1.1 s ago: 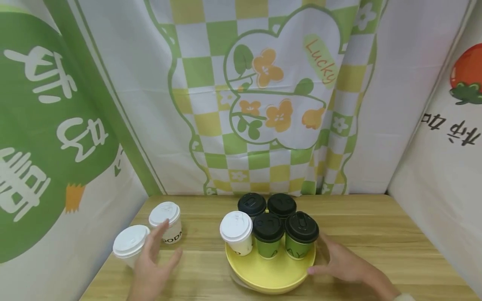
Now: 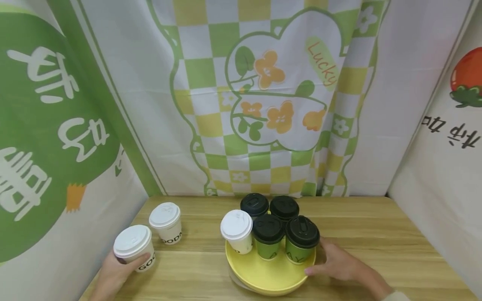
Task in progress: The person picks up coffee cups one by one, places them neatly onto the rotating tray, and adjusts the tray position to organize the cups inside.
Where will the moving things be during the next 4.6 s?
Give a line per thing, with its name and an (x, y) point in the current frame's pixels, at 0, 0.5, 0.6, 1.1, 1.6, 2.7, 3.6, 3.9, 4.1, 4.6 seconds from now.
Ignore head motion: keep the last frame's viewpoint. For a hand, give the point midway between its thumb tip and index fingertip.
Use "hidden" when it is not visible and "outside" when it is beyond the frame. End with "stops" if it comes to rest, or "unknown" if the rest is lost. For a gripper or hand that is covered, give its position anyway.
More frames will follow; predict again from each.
white coffee cup with white lid: (136, 247) (139, 248) (139, 248) (162, 244) (197, 238) (231, 227) (238, 235) (238, 234) (240, 234) (243, 221)
left hand: (137, 243) (138, 244) (140, 244) (164, 239) (198, 233) (229, 222) (233, 231) (233, 231) (230, 233) (187, 241)

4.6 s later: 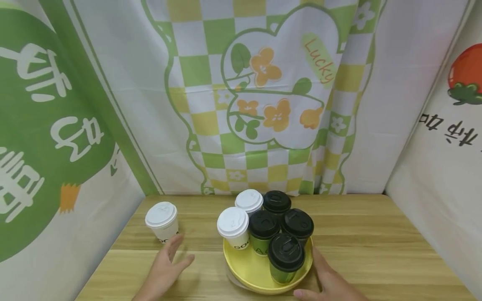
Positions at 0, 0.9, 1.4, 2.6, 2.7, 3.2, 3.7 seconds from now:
white coffee cup with white lid: (163, 222) (162, 223) (163, 222) (186, 224) (190, 225) (213, 231) (228, 235)
left hand: (184, 241) (156, 228) (161, 222) (187, 221) (191, 222) (213, 228) (227, 230)
right hand: (292, 257) (294, 244) (291, 246) (290, 247) (290, 249) (285, 253) (285, 255)

